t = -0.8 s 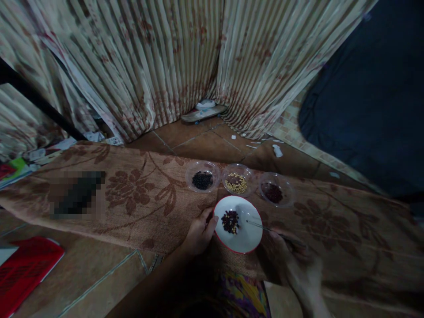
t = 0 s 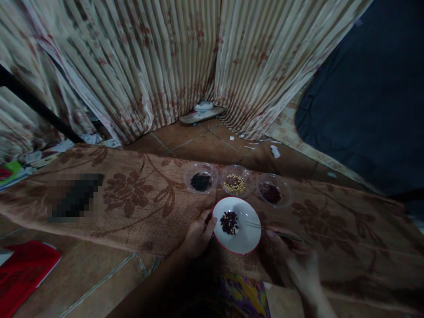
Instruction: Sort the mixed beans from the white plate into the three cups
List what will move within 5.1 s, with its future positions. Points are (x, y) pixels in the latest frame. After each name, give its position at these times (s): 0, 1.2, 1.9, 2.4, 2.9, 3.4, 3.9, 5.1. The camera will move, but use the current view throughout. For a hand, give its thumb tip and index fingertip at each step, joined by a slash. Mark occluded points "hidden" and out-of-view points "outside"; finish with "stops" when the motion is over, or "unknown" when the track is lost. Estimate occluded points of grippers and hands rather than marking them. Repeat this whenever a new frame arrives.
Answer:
metal chopsticks: (272, 231) (259, 236) (276, 231) (312, 213) (264, 238) (260, 238) (259, 239) (297, 224)
right hand: (271, 233)/(269, 230) (256, 238)/(254, 236) (276, 232)/(274, 230) (306, 211)/(307, 211) (260, 240)/(259, 238) (256, 239)/(255, 237) (255, 239)/(254, 237) (288, 223)/(288, 223)

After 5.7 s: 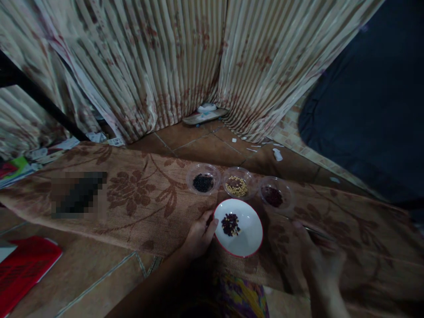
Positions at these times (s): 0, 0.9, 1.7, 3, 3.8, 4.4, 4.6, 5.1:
metal chopsticks: (305, 227) (263, 241) (308, 224) (262, 232) (269, 232) (306, 221) (272, 233) (262, 234)
right hand: (296, 226)/(296, 225) (261, 242)/(259, 241) (298, 220)/(299, 220) (259, 235)/(257, 234) (267, 234)/(265, 232) (298, 218)/(298, 218) (269, 233)/(269, 231) (260, 237)/(258, 236)

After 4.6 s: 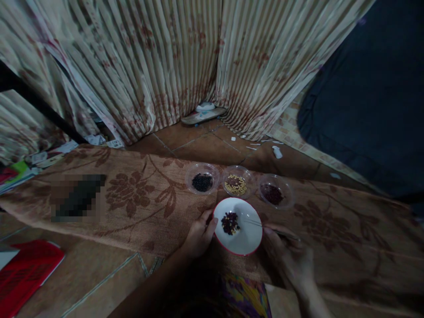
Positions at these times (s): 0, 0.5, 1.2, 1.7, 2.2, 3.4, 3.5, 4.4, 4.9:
metal chopsticks: (272, 230) (262, 232) (269, 230) (261, 231) (262, 233) (261, 234) (261, 234) (311, 209) (267, 223)
right hand: (269, 230)/(269, 228) (260, 235)/(258, 233) (268, 232)/(266, 229) (258, 234)/(257, 233) (261, 236)/(259, 235) (259, 236)/(257, 235) (260, 236)/(257, 235) (305, 207)/(305, 208) (266, 226)/(265, 222)

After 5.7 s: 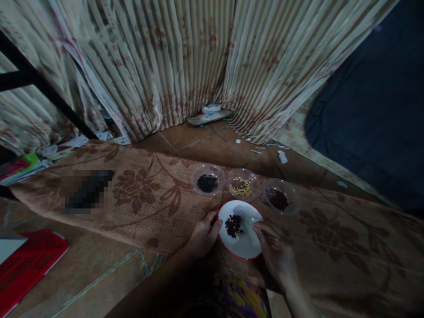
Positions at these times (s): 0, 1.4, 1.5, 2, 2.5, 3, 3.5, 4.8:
metal chopsticks: (261, 230) (280, 230) (305, 222) (298, 230) (262, 232) (260, 232) (264, 231) (268, 236)
right hand: (258, 231)/(254, 229) (277, 228)/(273, 225) (296, 220)/(293, 217) (290, 227)/(290, 226) (260, 232)/(256, 230) (258, 232)/(254, 230) (262, 232)/(259, 228) (265, 239)/(263, 237)

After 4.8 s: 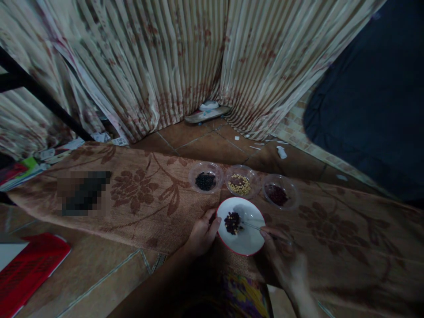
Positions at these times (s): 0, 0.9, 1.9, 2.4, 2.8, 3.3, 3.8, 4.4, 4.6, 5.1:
metal chopsticks: (267, 232) (263, 232) (261, 232) (286, 231) (321, 213) (263, 232) (260, 230) (275, 225) (315, 210) (280, 224)
right hand: (264, 235)/(262, 233) (260, 235)/(258, 233) (257, 234)/(254, 232) (282, 226)/(280, 224) (315, 208)/(315, 208) (260, 234)/(258, 232) (256, 232)/(253, 229) (274, 227)/(271, 225) (310, 209)/(308, 209) (277, 223)/(277, 221)

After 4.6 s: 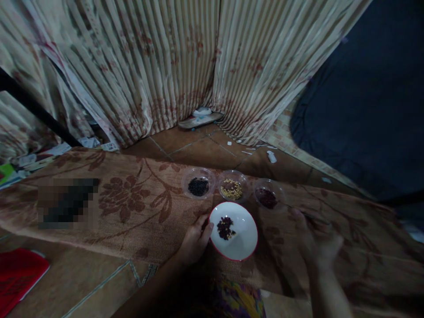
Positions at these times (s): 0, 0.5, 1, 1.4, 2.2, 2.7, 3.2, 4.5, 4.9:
metal chopsticks: (301, 213) (270, 227) (252, 233) (255, 232) (250, 232) (251, 232) (252, 229) (263, 227) (312, 210)
right hand: (296, 212)/(295, 211) (267, 227)/(267, 225) (248, 234)/(245, 233) (253, 234)/(251, 232) (247, 231)/(244, 230) (248, 231)/(245, 230) (250, 230)/(247, 230) (261, 227)/(259, 226) (305, 205)/(306, 208)

